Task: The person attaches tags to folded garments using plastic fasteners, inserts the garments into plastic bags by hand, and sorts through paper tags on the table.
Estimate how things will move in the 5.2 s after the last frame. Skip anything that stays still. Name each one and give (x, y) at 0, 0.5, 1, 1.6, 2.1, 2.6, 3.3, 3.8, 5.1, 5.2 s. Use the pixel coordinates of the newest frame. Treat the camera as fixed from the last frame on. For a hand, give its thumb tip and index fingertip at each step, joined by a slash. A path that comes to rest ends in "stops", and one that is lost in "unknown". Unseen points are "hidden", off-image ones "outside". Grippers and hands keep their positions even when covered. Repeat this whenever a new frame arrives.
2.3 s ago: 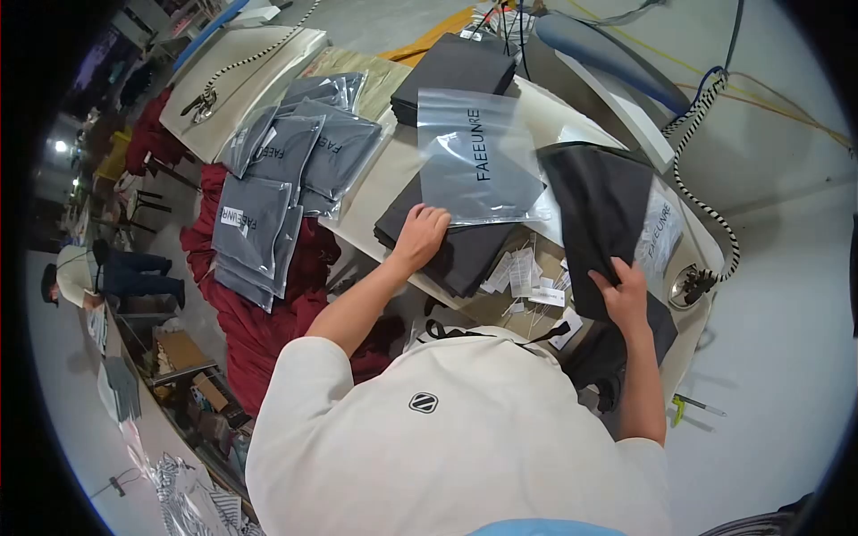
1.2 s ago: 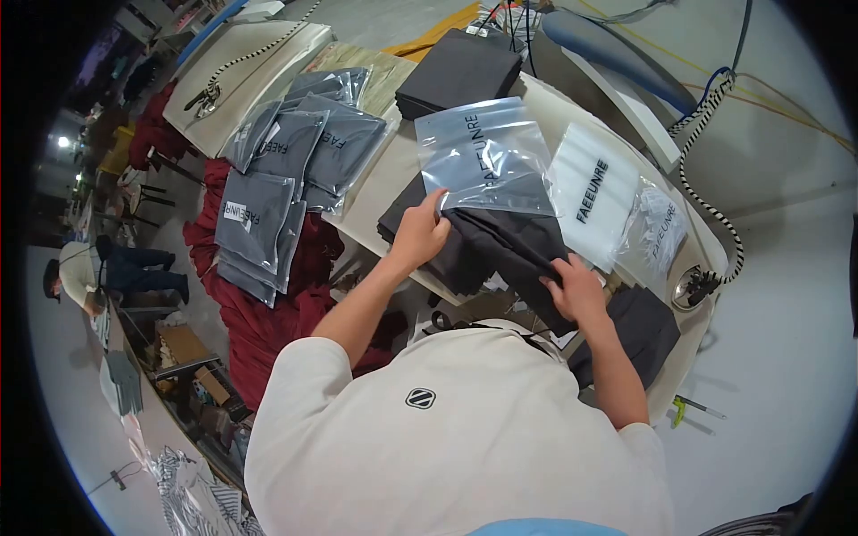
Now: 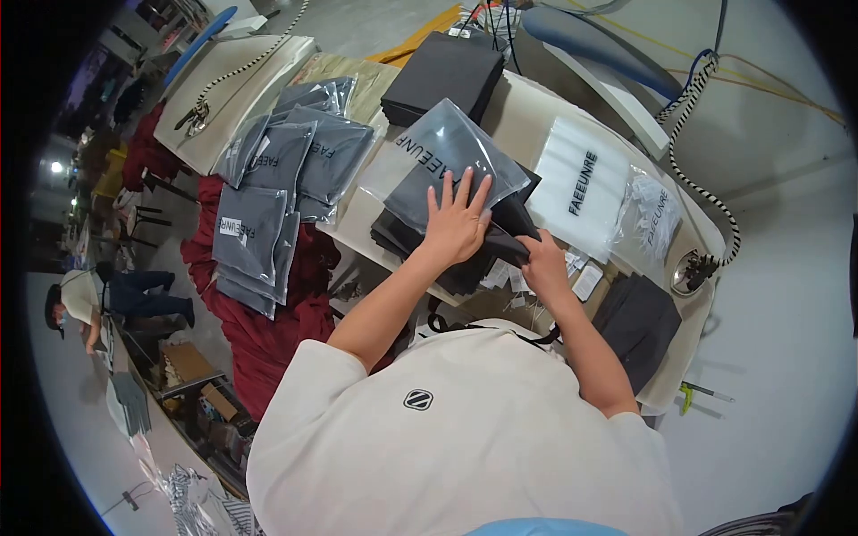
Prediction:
folded dark gray shirt: (463, 192) (463, 201) (465, 202) (465, 202) (456, 200) (459, 224) (283, 155) stops
clear FAEEUNRE plastic bag: (445, 167) (462, 194) (461, 196) (459, 205) (457, 198) (463, 223) (283, 155) stops
left hand: (485, 217)/(483, 180) (528, 246)/(528, 204) (505, 266)/(506, 227) (561, 214)/(556, 212) (562, 187)/(559, 184) (419, 248)/(429, 245) (315, 212)/(311, 208) (516, 271)/(521, 266) (647, 339)/(641, 330) (651, 341)/(644, 334)
right hand: (522, 262)/(518, 238) (538, 278)/(533, 257) (526, 279)/(531, 255) (567, 212)/(555, 214) (510, 279)/(503, 282) (470, 300)/(468, 302) (522, 288)/(521, 276) (546, 313)/(545, 307) (669, 379)/(669, 377) (666, 374)/(666, 373)

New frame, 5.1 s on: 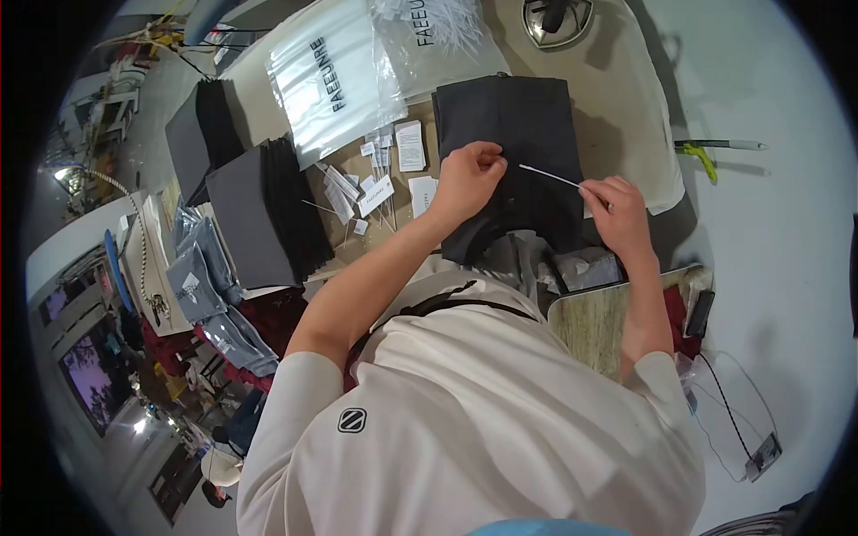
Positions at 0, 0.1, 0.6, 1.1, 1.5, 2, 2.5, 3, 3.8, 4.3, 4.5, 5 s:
folded dark gray shirt: (512, 161) (512, 161) (512, 161) (512, 161) (512, 161) (512, 161) (512, 161) (509, 164) (361, 182) (264, 217) (269, 212) (273, 211)
white paper tag with string fastener: (568, 181) (564, 178) (559, 170) (553, 170) (533, 157) (526, 159) (527, 160) (535, 160) (356, 184) (244, 225) (250, 216) (251, 218)
left hand: (502, 160)/(495, 151) (508, 160)/(499, 154) (508, 162)/(497, 162) (469, 155)/(470, 155) (500, 130)/(498, 122) (514, 148)/(516, 139) (517, 149)/(518, 143) (466, 96)/(458, 79) (281, 199)/(293, 180) (216, 225)/(225, 216) (220, 218)/(229, 209) (239, 261)/(239, 251)
right hand: (586, 192)/(587, 187) (578, 186)/(579, 182) (572, 178)/(572, 173) (571, 159)/(577, 157) (539, 150)/(537, 158) (539, 141)/(537, 144) (539, 137)/(537, 147) (554, 76)/(556, 69) (394, 141)/(375, 143) (248, 199)/(248, 195) (250, 192)/(256, 185) (281, 266)/(295, 243)

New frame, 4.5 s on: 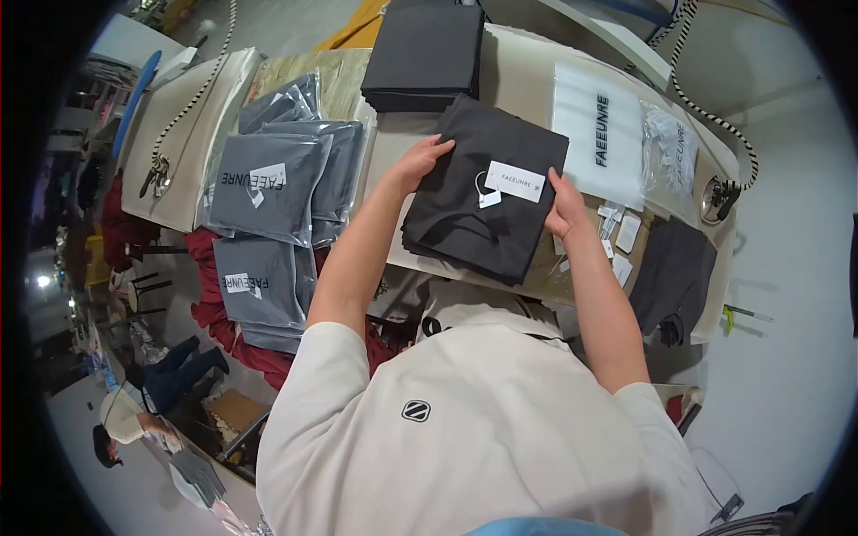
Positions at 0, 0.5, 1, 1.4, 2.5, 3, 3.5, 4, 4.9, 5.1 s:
folded dark gray shirt: (485, 188) (494, 191) (493, 197) (503, 184) (716, 295) (672, 281) (686, 262) (685, 233) (641, 203) (533, 217)
clear FAEEUNRE plastic bag: (599, 131) (599, 131) (599, 131) (599, 131) (603, 131) (656, 207) (653, 205) (662, 180) (458, 142) (448, 123)
white paper tag with string fastener: (515, 182) (519, 186) (519, 185) (542, 190) (735, 308) (733, 291) (728, 267) (734, 228) (662, 215) (586, 221)
left hand: (452, 147)/(455, 147) (444, 211)/(435, 198) (459, 238)/(445, 215) (514, 286)/(518, 242) (621, 192)/(619, 189) (677, 285)/(687, 276) (677, 283)/(697, 274) (676, 243)/(690, 231) (452, 233)/(457, 204) (470, 195)/(472, 167)
right hand: (549, 167)/(537, 163) (515, 255)/(532, 243) (537, 210)/(546, 196) (503, 231)/(520, 221) (710, 317)/(714, 314) (689, 275)/(679, 273) (711, 261)/(699, 265) (721, 231)/(702, 237) (647, 259)/(649, 245) (617, 262)/(618, 249)

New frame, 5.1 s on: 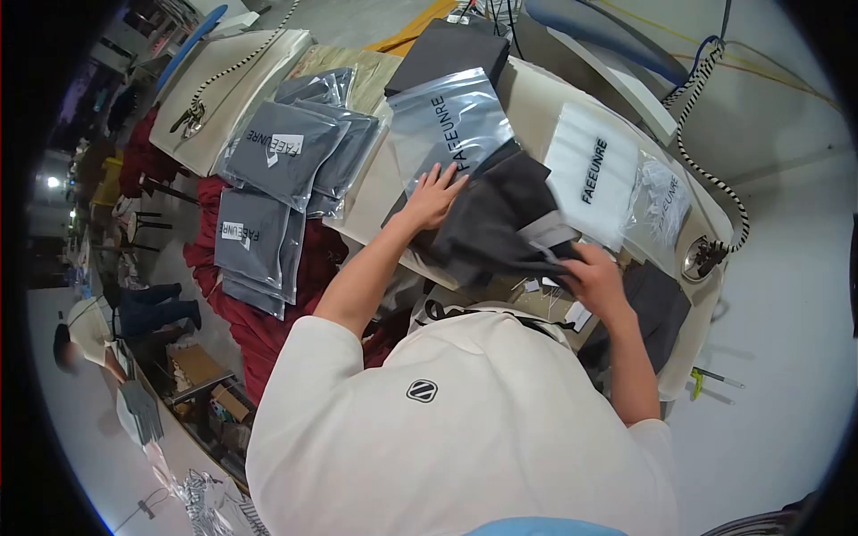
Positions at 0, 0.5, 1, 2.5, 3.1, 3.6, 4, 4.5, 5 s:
folded dark gray shirt: (499, 221) (499, 243) (514, 221) (471, 195) (468, 190) (468, 190) (487, 195) (476, 204) (301, 192)
clear FAEEUNRE plastic bag: (450, 134) (473, 150) (470, 156) (469, 187) (467, 184) (473, 195) (490, 196) (475, 204) (296, 194)
white paper tag with string fastener: (546, 232) (528, 236) (539, 213) (487, 208) (475, 174) (475, 174) (492, 170) (479, 179) (292, 157)
left hand: (450, 196)/(458, 172) (460, 210)/(473, 187) (474, 226)/(469, 195) (554, 236)/(562, 198) (505, 276)/(515, 244) (563, 214)/(560, 212) (588, 195)/(584, 192) (437, 238)/(445, 237) (251, 216)/(246, 202)
right hand: (568, 274)/(570, 260) (545, 279)/(546, 269) (544, 255)/(546, 245) (534, 275)/(533, 251) (546, 236)/(546, 229) (568, 217)/(558, 215) (522, 281)/(512, 283) (493, 276)/(485, 283) (433, 291)/(423, 283)

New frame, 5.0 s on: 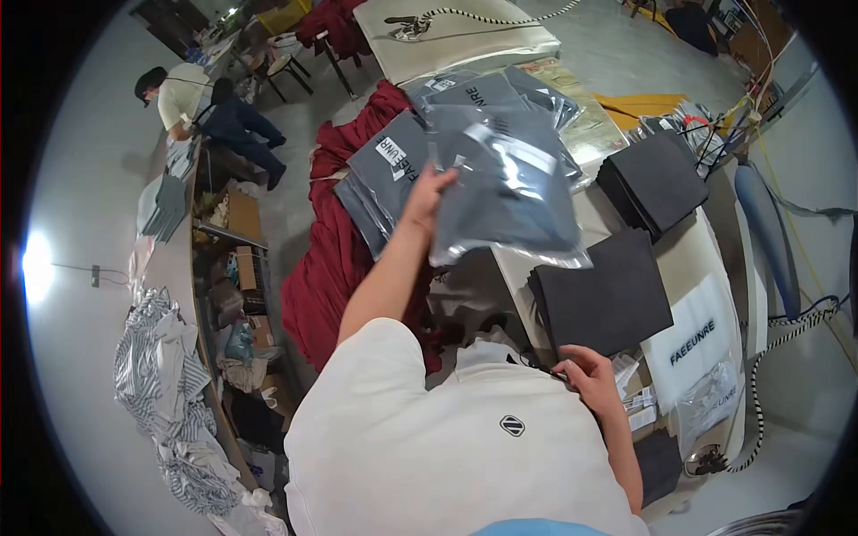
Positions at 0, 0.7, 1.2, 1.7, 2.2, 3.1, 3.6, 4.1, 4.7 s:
folded dark gray shirt: (503, 188) (412, 165) stops
clear FAEEUNRE plastic bag: (503, 188) (412, 165) stops
white paper tag with string fastener: (516, 151) (415, 150) stops
white paper tag with string fastener: hidden hidden hidden (618, 386) (663, 512) (634, 519) (639, 513) (634, 508) (635, 508)
left hand: (455, 171)/(454, 152) (391, 167)/(378, 154) (602, 352)/(617, 350) (616, 372)/(613, 368) (671, 509)/(671, 507) (639, 497)/(635, 493) (645, 483)/(647, 481) (643, 490)/(636, 491) (642, 490)/(634, 491)
right hand: (564, 364)/(558, 351) (579, 339)/(574, 339) (593, 406)/(589, 404) (616, 478)/(613, 472) (651, 515)/(657, 512) (635, 522)/(635, 520) (638, 511)/(634, 511) (625, 501)/(621, 503) (626, 503)/(621, 506)

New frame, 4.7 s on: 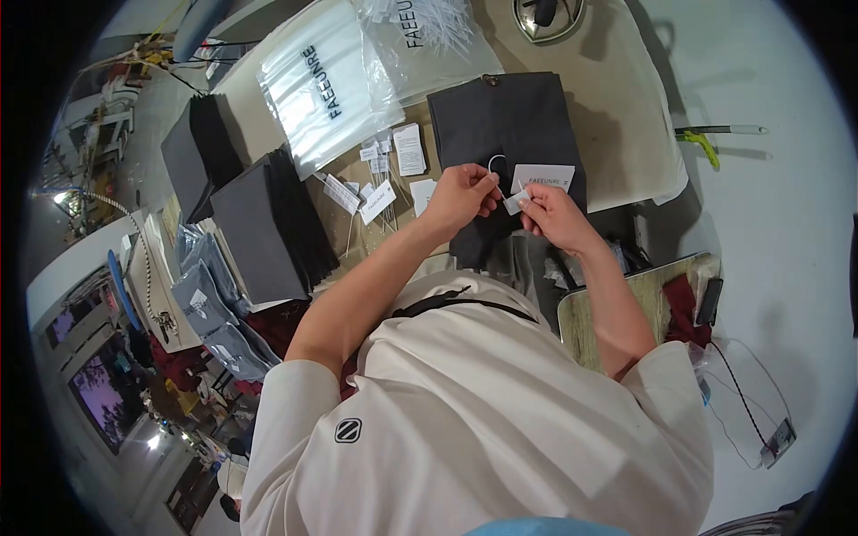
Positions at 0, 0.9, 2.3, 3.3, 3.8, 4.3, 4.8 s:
folded dark gray shirt: (507, 158) (507, 158) (311, 209) (268, 230) (261, 235) (268, 247) (248, 246)
white paper tag with string fastener: (542, 181) (538, 174) (327, 219) (272, 238) (263, 248) (268, 258) hidden
left hand: (495, 175)/(497, 186) (503, 177)/(497, 194) (248, 226)/(264, 213) (227, 239)/(219, 231) (249, 282)/(241, 271) (250, 296)/(248, 284) (280, 309)/(263, 283)
right hand: (517, 203)/(521, 213) (513, 189)/(510, 199) (337, 157)/(321, 165) (270, 199)/(282, 187) (293, 271)/(302, 244) (296, 273)/(310, 245) (252, 293)/(264, 271)

